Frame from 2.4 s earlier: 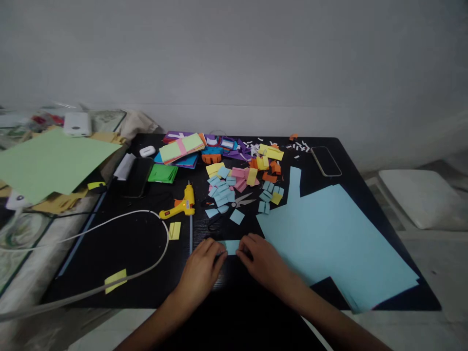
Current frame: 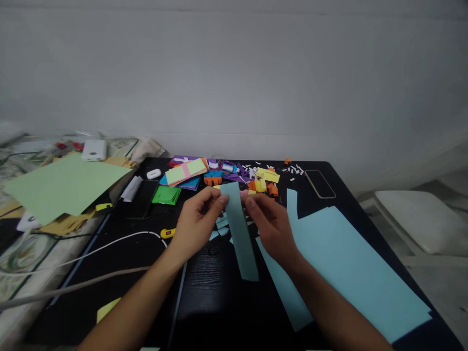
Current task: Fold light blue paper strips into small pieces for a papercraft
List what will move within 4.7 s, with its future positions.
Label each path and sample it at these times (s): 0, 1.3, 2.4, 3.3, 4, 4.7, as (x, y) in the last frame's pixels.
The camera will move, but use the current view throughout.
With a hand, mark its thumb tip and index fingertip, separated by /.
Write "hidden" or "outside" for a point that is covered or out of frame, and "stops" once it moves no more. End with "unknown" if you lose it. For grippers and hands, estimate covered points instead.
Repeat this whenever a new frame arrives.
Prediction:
light blue paper strip: (241, 232) (243, 201) (249, 187) (226, 201) (225, 201) (230, 198)
black-handled scissors: (234, 226) (234, 226) (227, 235) (228, 215) stops
left hand: (228, 197)/(225, 208) (214, 218)/(216, 219) (206, 258)/(205, 249) (212, 236)/(208, 234) stops
right hand: (242, 200)/(239, 205) (263, 187)/(264, 187) (277, 178)/(275, 176) (259, 191)/(257, 190) stops

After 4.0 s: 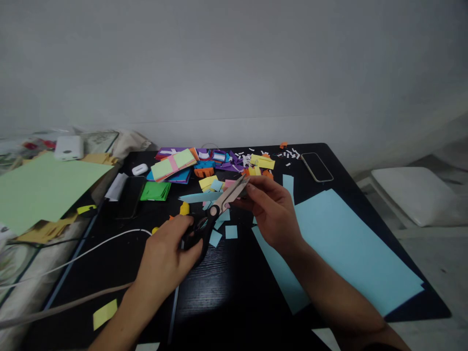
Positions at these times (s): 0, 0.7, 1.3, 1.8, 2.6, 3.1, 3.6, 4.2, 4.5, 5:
light blue paper strip: (209, 197) (214, 193) (230, 189) (228, 225) (242, 192) (207, 216) (196, 209) (186, 203) (212, 217) (218, 220)
black-handled scissors: (214, 211) (213, 211) (235, 265) stops
left hand: (197, 233)/(195, 233) (197, 232)/(194, 234) (209, 274)/(216, 265) (207, 273)/(213, 269) (240, 207)/(244, 202) (224, 192)/(229, 194) (211, 181)/(214, 189) (197, 175)/(202, 182) (226, 194)/(228, 190) (231, 196)/(234, 196)
right hand: (247, 183)/(245, 182) (245, 184)/(244, 182) (255, 173)/(256, 164) (237, 193)/(237, 179) (244, 189)/(244, 174) (228, 197)/(231, 173) (237, 202)/(237, 207) (271, 174)/(254, 158) (233, 190)/(237, 170) (231, 192)/(239, 187)

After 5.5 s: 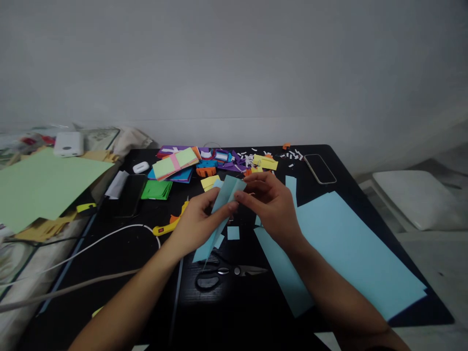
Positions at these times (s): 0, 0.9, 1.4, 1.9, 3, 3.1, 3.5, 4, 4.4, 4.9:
light blue paper strip: (219, 218) (209, 226) (208, 230) (204, 231) (207, 232) (206, 232) (206, 233) (206, 233) (208, 237) (210, 237)
left hand: (240, 203)/(234, 206) (234, 204)/(230, 210) (232, 204)/(228, 213) (228, 199)/(224, 208) (229, 200)/(223, 210) (229, 199)/(224, 209) (229, 198)/(225, 208) (227, 197)/(224, 208) (234, 199)/(231, 207) (235, 203)/(230, 214)
right hand: (234, 194)/(243, 182) (233, 197)/(237, 198) (233, 199)/(236, 199) (229, 211)/(231, 194) (233, 205)/(231, 201) (232, 205)/(231, 201) (230, 207)/(231, 200) (228, 208)/(229, 200) (234, 198)/(236, 193) (232, 198)/(236, 191)

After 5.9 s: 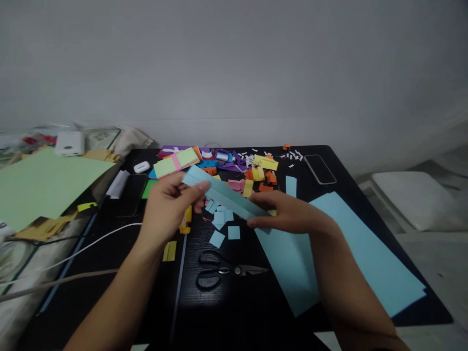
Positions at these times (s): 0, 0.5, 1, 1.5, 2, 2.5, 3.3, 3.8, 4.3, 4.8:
light blue paper strip: (227, 198) (240, 210) (240, 211) (245, 214) (246, 217) (247, 219) (209, 270) (221, 272) (227, 265) (233, 266)
black-handled scissors: (238, 270) (238, 270) (238, 270) (238, 270) (238, 270) (238, 270) (238, 270) (239, 239) (239, 231) (239, 231)
left hand: (207, 184)/(202, 192) (229, 196)/(222, 205) (228, 199)/(223, 205) (222, 192)/(220, 201) (226, 197)/(225, 204) (226, 196)/(224, 201) (177, 252)/(178, 257) (188, 265)/(188, 268) (206, 267)/(202, 258) (217, 289)/(234, 276)
right hand: (245, 221)/(247, 218) (227, 201)/(229, 213) (225, 205)/(230, 216) (226, 204)/(230, 214) (226, 201)/(227, 208) (223, 204)/(226, 212) (257, 277)/(253, 258) (244, 241)/(238, 237) (250, 265)/(241, 265) (244, 278)/(232, 278)

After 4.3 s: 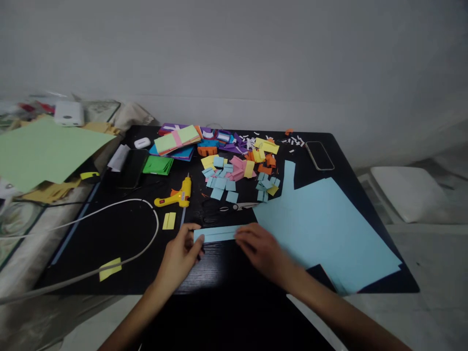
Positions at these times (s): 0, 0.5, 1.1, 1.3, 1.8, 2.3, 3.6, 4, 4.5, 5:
left hand: (204, 235)/(200, 228) (213, 254)/(229, 245) (217, 255)/(229, 244) (216, 259)/(229, 245) (227, 260)/(230, 241) (230, 261)/(226, 238) (234, 247)/(241, 244) (233, 248)/(242, 244) (234, 254)/(244, 237) (215, 257)/(210, 236)
right hand: (245, 234)/(236, 234) (238, 247)/(226, 247) (239, 251)/(228, 246) (242, 257)/(229, 247) (241, 258)/(237, 240) (245, 256)/(243, 237) (257, 248)/(245, 243) (255, 247)/(244, 237) (265, 247)/(257, 236) (263, 244)/(257, 238)

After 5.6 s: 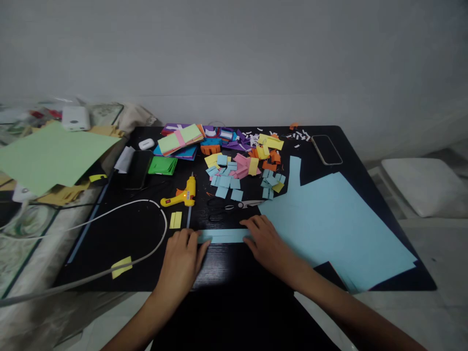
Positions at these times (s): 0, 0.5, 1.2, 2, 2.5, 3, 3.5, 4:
light blue paper strip: (224, 236) (236, 240) (237, 238) (236, 246) (237, 241) (238, 236) (240, 240) (241, 235)
left hand: (206, 241)/(202, 234) (230, 239)/(235, 230) (219, 246)/(224, 240) (232, 256)/(228, 258) (232, 248)/(233, 247) (237, 241)/(240, 228) (239, 236)/(246, 231) (239, 236)/(245, 232)
right hand: (248, 235)/(240, 225) (248, 238)/(240, 237) (256, 247)/(249, 228) (246, 242)/(246, 243) (244, 232)/(245, 224) stops

